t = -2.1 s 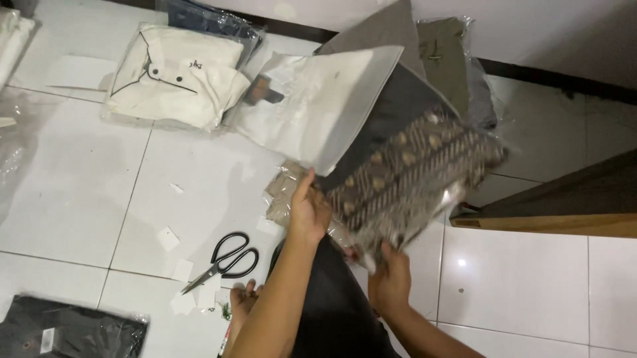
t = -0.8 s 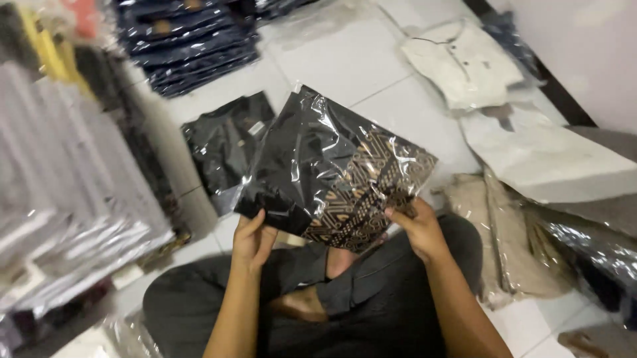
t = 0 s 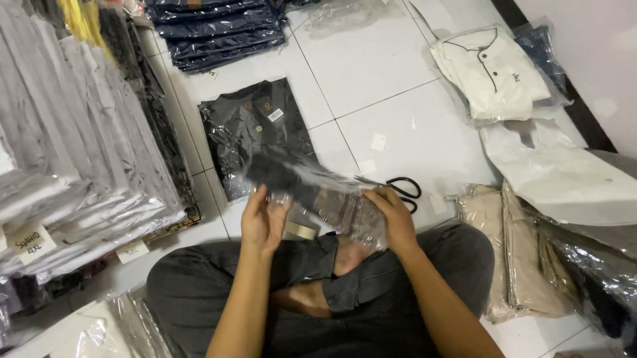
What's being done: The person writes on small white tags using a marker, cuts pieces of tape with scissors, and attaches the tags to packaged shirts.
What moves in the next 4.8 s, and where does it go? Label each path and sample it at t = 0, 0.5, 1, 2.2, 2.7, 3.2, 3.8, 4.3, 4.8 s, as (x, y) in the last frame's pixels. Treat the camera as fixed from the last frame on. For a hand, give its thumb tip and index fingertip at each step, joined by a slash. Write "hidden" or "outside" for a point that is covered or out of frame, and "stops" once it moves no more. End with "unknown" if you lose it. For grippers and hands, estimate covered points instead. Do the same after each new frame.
packaged black garment with brown pattern: (317, 197) (320, 158) (317, 163) (315, 159) (311, 164) (308, 162) (306, 164) (307, 162) (312, 190)
left hand: (262, 188)/(263, 176) (298, 199)/(287, 179) (293, 210)/(279, 202) (287, 202)/(282, 202) (287, 208)/(265, 198) (303, 203)/(295, 183) (303, 200)/(295, 182) (297, 185)/(295, 177) (330, 191)/(317, 185)
right hand: (365, 215)/(364, 192) (343, 194)/(353, 200) (356, 201)/(361, 189) (353, 211)/(351, 188) (343, 202)/(345, 188) (320, 137)/(322, 125) (317, 139)/(321, 131) (334, 156)/(335, 132) (335, 203)/(333, 172)

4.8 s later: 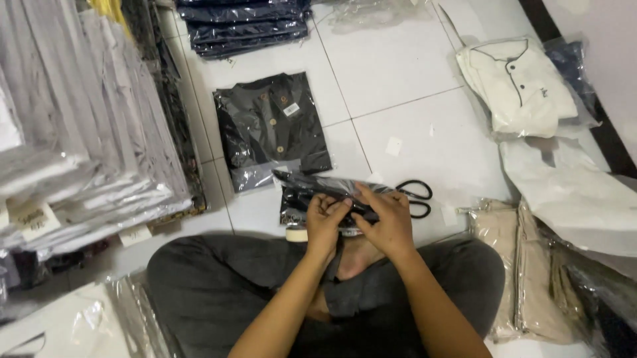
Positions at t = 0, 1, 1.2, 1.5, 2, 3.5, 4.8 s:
packaged black garment with brown pattern: (333, 199) (338, 214) (332, 195) (331, 173) (330, 160) stops
roll of tape: (297, 235) (297, 235) (297, 235) (297, 235) (297, 235) (326, 241) (333, 248)
left hand: (349, 200)/(335, 192) (309, 201)/(269, 183) (295, 190)/(268, 176) (299, 214)/(274, 195) (294, 208)/(279, 200) (326, 237)/(317, 205) (330, 233)/(335, 234)
right hand: (354, 213)/(356, 181) (376, 196)/(374, 192) (375, 190)/(396, 161) (355, 229)/(357, 200) (360, 216)/(357, 201) (337, 231)/(334, 230) (344, 232)/(343, 225)

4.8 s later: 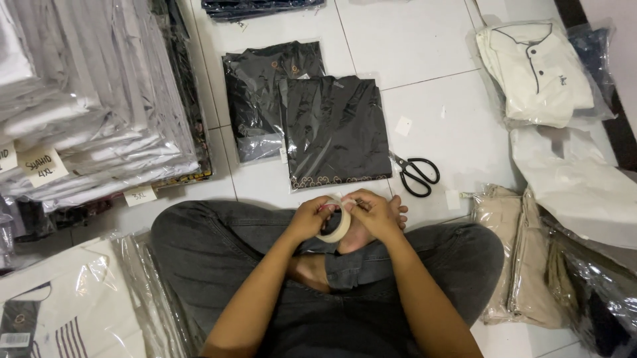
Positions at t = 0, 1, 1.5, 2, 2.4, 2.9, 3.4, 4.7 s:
roll of tape: (333, 223) (332, 222) (335, 212) (334, 202) (335, 220) (320, 225) (318, 225) (324, 225)
black scissors: (413, 172) (413, 172) (413, 172) (413, 172) (413, 172) (408, 172) (418, 196) (375, 215)
left hand: (331, 208)/(336, 210) (329, 208)/(334, 205) (345, 214)/(341, 218) (341, 213)/(337, 196) (341, 214)/(347, 207) (330, 199)/(329, 195) (326, 199)/(327, 194) (331, 198)/(333, 192)
right hand: (346, 206)/(346, 199) (343, 207)/(344, 202) (348, 199)/(347, 196) (342, 204)/(339, 201) (352, 200)/(354, 189) (414, 185)/(415, 158) (411, 214)/(409, 183) (381, 237)/(373, 209)

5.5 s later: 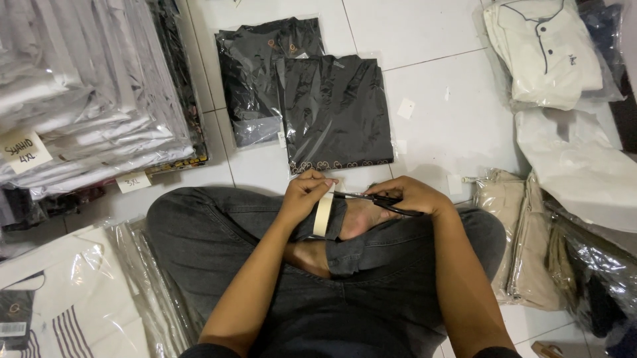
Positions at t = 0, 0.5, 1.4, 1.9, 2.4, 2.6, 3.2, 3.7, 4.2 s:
black scissors: (378, 200) (374, 202) (374, 204) (374, 205) (374, 204) (374, 204) (375, 205) (374, 203) (430, 167)
piece of clear tape: hidden hidden hidden hidden hidden hidden hidden (325, 180) (315, 171)
left hand: (331, 185)/(334, 182) (331, 185)/(334, 187) (332, 184)/(333, 190) (332, 184)/(333, 191) (332, 185)/(332, 192) (332, 185)/(333, 192) (332, 185)/(333, 192) (323, 178)/(327, 183) (320, 192)/(314, 171)
right hand: (379, 223)/(368, 195) (373, 220)/(363, 197) (370, 216)/(359, 198) (371, 216)/(360, 199) (373, 217)/(361, 199) (373, 217)/(361, 200) (374, 217)/(361, 201) (376, 215)/(365, 197) (424, 173)/(436, 164)

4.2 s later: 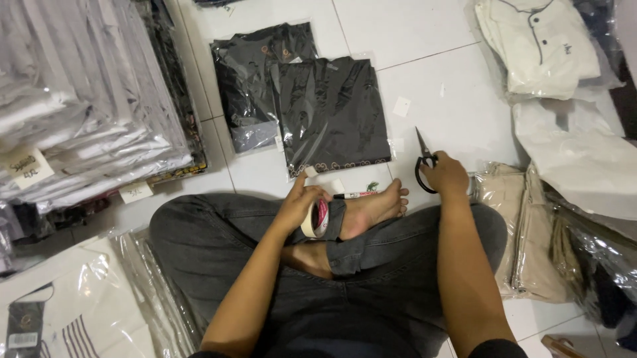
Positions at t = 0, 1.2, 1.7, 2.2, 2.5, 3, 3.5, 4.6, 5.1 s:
roll of tape: (316, 218) hidden hidden (242, 182) stops
white marker with black cap: (353, 195) (345, 177) (338, 184) (344, 183) (361, 173) (355, 174) (355, 173) (351, 169) (349, 170)
piece of clear tape: (310, 171) (236, 131) (229, 138) (268, 156) (306, 175) (315, 180) (321, 182) stops
left hand: (315, 192)/(309, 172) (259, 160)/(238, 131) (256, 166)/(230, 141) (272, 157)/(276, 158) (302, 178)/(309, 182) (317, 187)/(320, 177) (322, 184)/(324, 176) stops
right hand: (420, 168)/(433, 159) (354, 178)/(347, 174) (334, 194)/(331, 177) (337, 190)/(337, 180) (345, 179)/(345, 171) (343, 185)/(343, 174) (339, 186)/(341, 165) (334, 181)/(341, 159) (332, 181)/(339, 159)

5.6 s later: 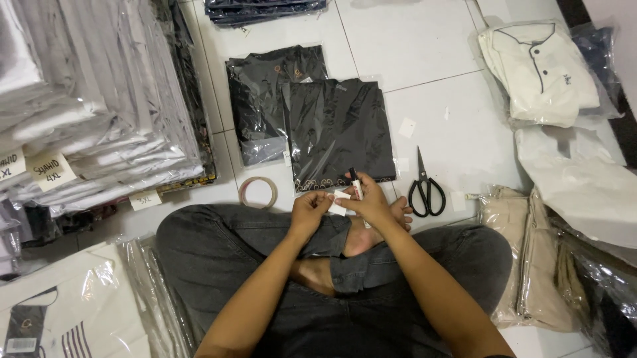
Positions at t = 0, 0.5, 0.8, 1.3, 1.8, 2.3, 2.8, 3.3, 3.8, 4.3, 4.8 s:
left hand: (333, 198)/(331, 198) (336, 202)/(328, 187) (336, 206)/(327, 187) (334, 205)/(330, 190) (331, 200)/(331, 197) (333, 202)/(335, 199) (330, 199)/(333, 197) (332, 202)/(335, 199) (334, 201)/(332, 198) (335, 204)/(328, 184) (332, 201)/(326, 184)

